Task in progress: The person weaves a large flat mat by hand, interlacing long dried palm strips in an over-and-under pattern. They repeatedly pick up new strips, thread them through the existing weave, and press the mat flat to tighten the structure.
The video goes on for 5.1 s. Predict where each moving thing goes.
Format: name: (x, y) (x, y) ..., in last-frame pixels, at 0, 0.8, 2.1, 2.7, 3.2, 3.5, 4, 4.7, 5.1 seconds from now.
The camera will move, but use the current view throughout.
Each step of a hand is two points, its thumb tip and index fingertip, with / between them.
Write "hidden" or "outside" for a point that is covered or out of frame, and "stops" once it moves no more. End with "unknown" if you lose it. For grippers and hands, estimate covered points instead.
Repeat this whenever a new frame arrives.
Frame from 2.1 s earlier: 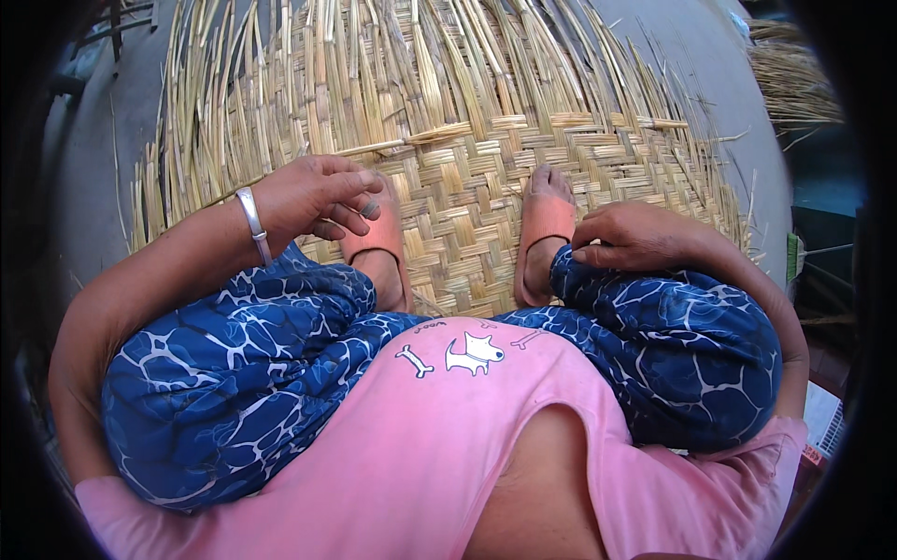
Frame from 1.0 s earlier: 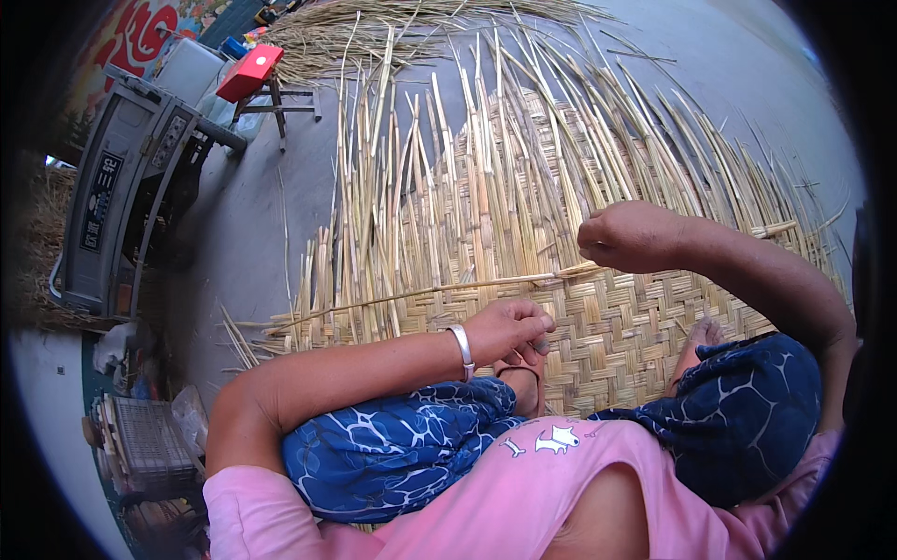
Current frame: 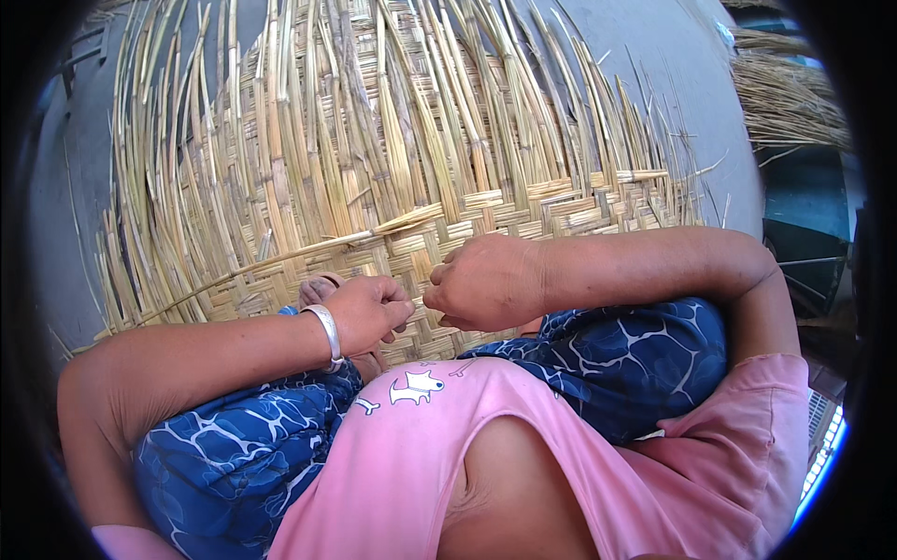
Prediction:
broad flat palm strip: (634, 175) (634, 175) (625, 141) (625, 136) (618, 147) (628, 164) (631, 175) (647, 175) (653, 162)
bunch of thin palm strips: hidden hidden (618, 107) (620, 97) (635, 107) (627, 121) (623, 128) hidden hidden
left hand: (414, 307)/(409, 318) (510, 199)/(497, 194) (613, 165)/(602, 163) (613, 164)/(605, 162) (608, 164)/(599, 161) (608, 170)/(596, 166) (604, 175)/(604, 165) (642, 182)/(631, 171) (648, 174)/(639, 172)
right hand: (457, 326)/(457, 304) (646, 185)/(638, 187) (617, 141)/(614, 136) (616, 147)/(616, 142) (626, 148)/(622, 147) (642, 155)/(637, 150) (636, 175)/(636, 167) (664, 160)/(656, 157) (649, 138)/(643, 143)

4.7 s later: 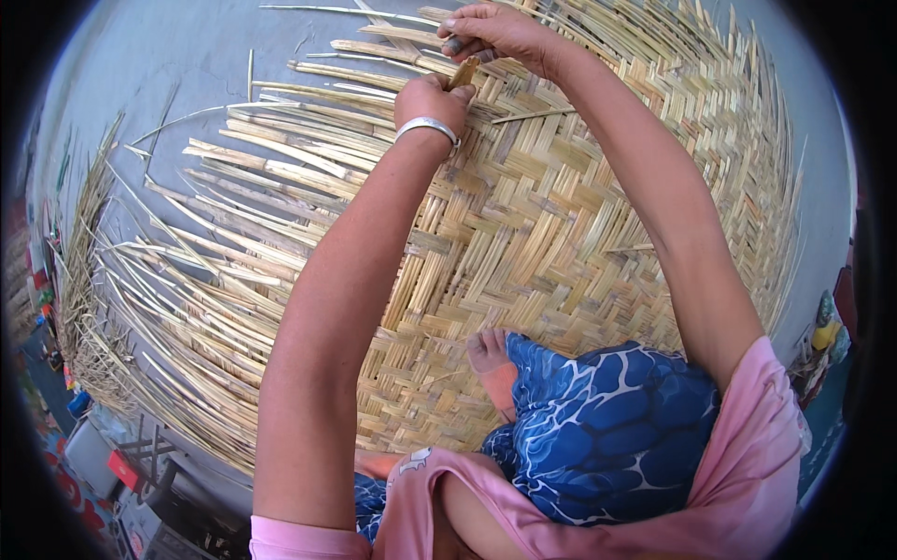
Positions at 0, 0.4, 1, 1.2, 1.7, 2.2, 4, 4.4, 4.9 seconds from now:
broad flat palm strip: (461, 76) (431, 68) (418, 77) (419, 77) hidden hidden hidden hidden hidden
bunch of short palm strips: (399, 34) (370, 35) (369, 18) (371, 19) (370, 25) (372, 42) hidden hidden hidden
left hand: (469, 90)/(446, 91) (452, 81)/(443, 96) (439, 85)/(434, 97) (443, 82)/(435, 94) (432, 103)/(417, 83) (484, 138)/(458, 107) (325, 453)/(321, 443) (331, 426)/(338, 419) (322, 428)/(326, 428)
right hand: (446, 29)/(441, 34) (398, 39)/(413, 42) (410, 55)/(408, 47) (416, 55)/(407, 43) (415, 56)/(415, 50) (418, 63)/(416, 61) (348, 398)/(344, 391) (344, 409)/(341, 396) (342, 412)/(338, 398)

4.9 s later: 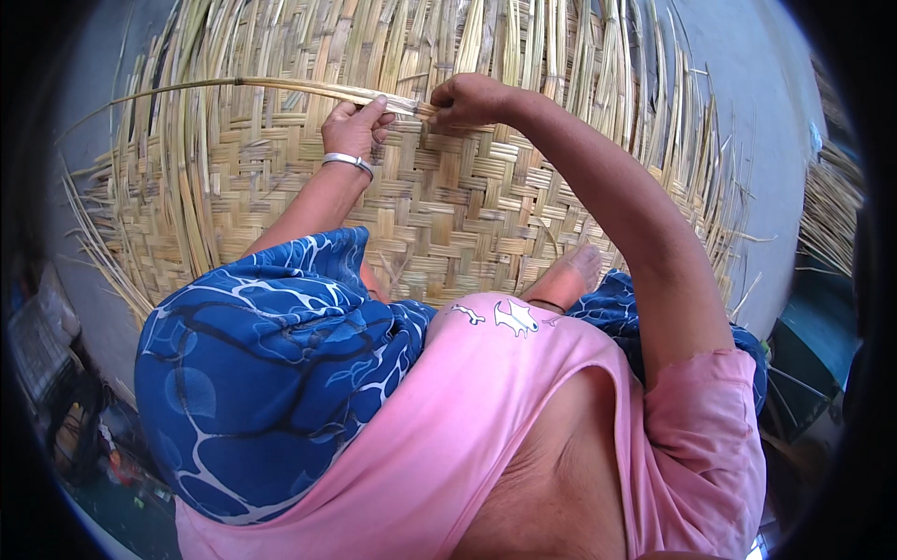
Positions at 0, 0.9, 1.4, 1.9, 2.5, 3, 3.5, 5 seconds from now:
long tapered palm strip: (259, 81) (539, 3) outside outside outside outside hidden (280, 63)
bunch of yellowish palm strips: (392, 49) (394, 45) (384, 44) (405, 30) (428, 38) (425, 38) (421, 35) (393, 49)
left hand: (379, 97)/(374, 102) (409, 56)/(392, 54) (404, 57)/(403, 56) (407, 18)/(434, 42) (441, 32)/(448, 40) (438, 30)/(444, 30) (434, 27)/(448, 31) (285, 45)/(281, 57)
right hand: (433, 124)/(436, 115) (475, 86)/(479, 80) (473, 80)/(474, 73) (479, 73)/(478, 62) (471, 76)/(461, 64) (466, 75)/(458, 67) (467, 85)/(451, 73) (462, 97)/(444, 96)

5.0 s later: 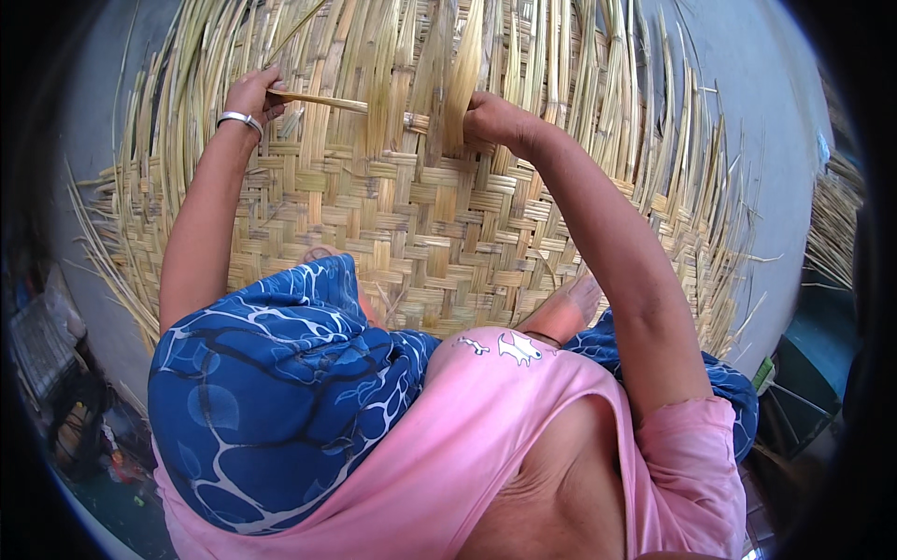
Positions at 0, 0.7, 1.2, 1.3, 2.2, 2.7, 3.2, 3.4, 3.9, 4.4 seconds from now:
long tapered palm strip: (278, 87) (238, 102) (239, 85) (244, 85) (238, 103) (214, 160) (219, 171) (216, 173) (221, 181) (236, 152)
left hand: (282, 68)/(278, 80) (160, 103)/(168, 105) (352, 102)/(353, 83) (355, 104)/(352, 92) (352, 113)/(347, 108) (360, 116)/(340, 113) (352, 134)/(333, 128) (353, 132)/(334, 125) (359, 139)/(339, 132) (288, 148)/(271, 144)
right hand: (460, 125)/(443, 124) (462, 126)/(448, 125) (465, 127)/(452, 125) (463, 126)/(451, 123) (457, 123)/(446, 117) (458, 123)/(449, 124) (455, 126)/(444, 123) (477, 111)/(474, 100) (457, 154)/(426, 128) (437, 149)/(431, 140)

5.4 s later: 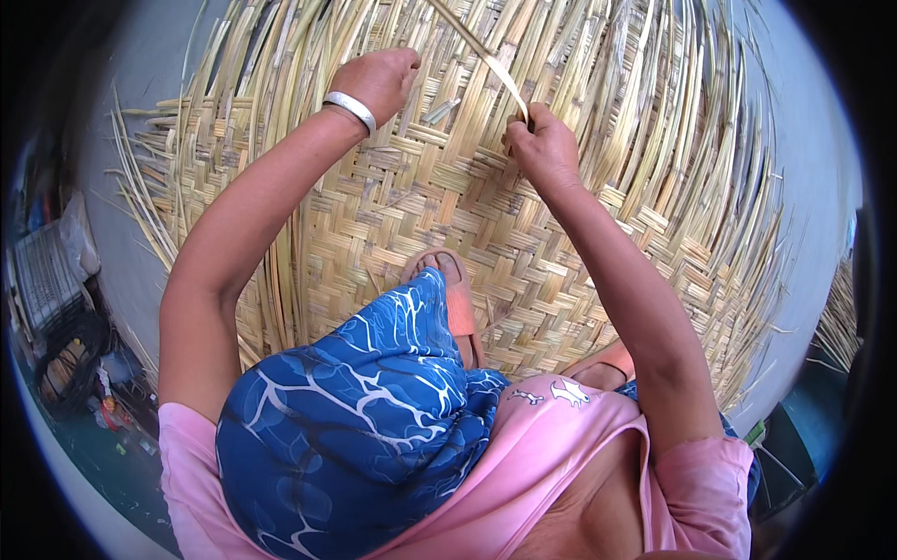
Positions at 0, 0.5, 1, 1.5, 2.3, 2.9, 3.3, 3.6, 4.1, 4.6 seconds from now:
long tapered palm strip: (451, 20) (609, 53) (539, 79) (544, 62) (490, 17) (451, 27) (404, 11) (377, 12) (365, 11) (290, 69)
bunch of wide tan palm strips: hidden (495, 78) (495, 78) (516, 94) (522, 54) (523, 50) (524, 53) (522, 55) (525, 55) (529, 69)
pair of narrow palm strips: hidden hidden (413, 75) (404, 81) (419, 46) (439, 37) (431, 41) (431, 46) (443, 51) (429, 75)
left hand: (412, 65)/(406, 60) (421, 67)/(400, 62) (446, 88)/(436, 82) (430, 67)/(433, 69) (455, 21)/(468, 24) (466, 27)/(476, 29) (439, 47)/(447, 45) (431, 53)/(430, 51) (428, 52)/(423, 51) (397, 96)/(387, 102)
right hand: (515, 122)/(516, 125) (519, 114)/(519, 123) (519, 112)/(522, 114) (514, 100)/(517, 103) (484, 99)/(473, 102) (487, 102)/(469, 102) (490, 103)/(478, 110) (488, 101)/(477, 110) (491, 105)/(483, 111) (492, 107)/(491, 119)

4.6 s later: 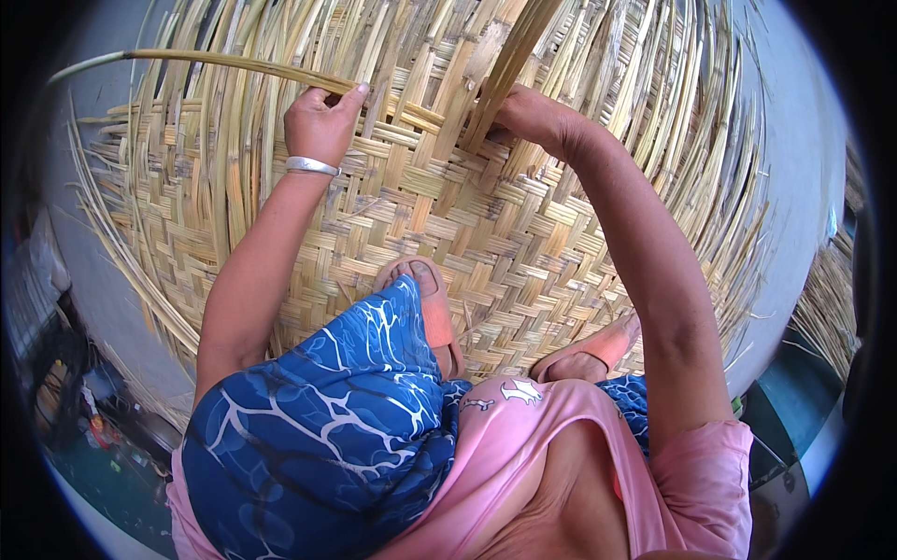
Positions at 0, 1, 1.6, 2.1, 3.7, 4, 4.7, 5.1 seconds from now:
long tapered palm strip: (245, 63) (175, 101) (183, 109) (171, 61) hidden hidden (189, 84) (189, 84)
bunch of wide tan palm strips: (513, 59) (456, 29) hidden hidden hidden hidden hidden hidden
long yellow-green palm strip: hidden (220, 260) (220, 260) (220, 260) (425, 27) (497, 36) hidden hidden
left hand: (363, 88)/(352, 94) (273, 80)/(266, 86) (192, 100)/(192, 116) (175, 55)/(179, 67) (400, 110)/(408, 129) (397, 148)/(405, 161) (299, 155)/(225, 138) (260, 158)/(200, 144)
right hand: (470, 100)/(468, 112) (465, 147)/(463, 132) (450, 159)/(441, 148) (420, 123)/(414, 113) outside outside (533, 77)/(524, 87) (509, 114)/(502, 121)

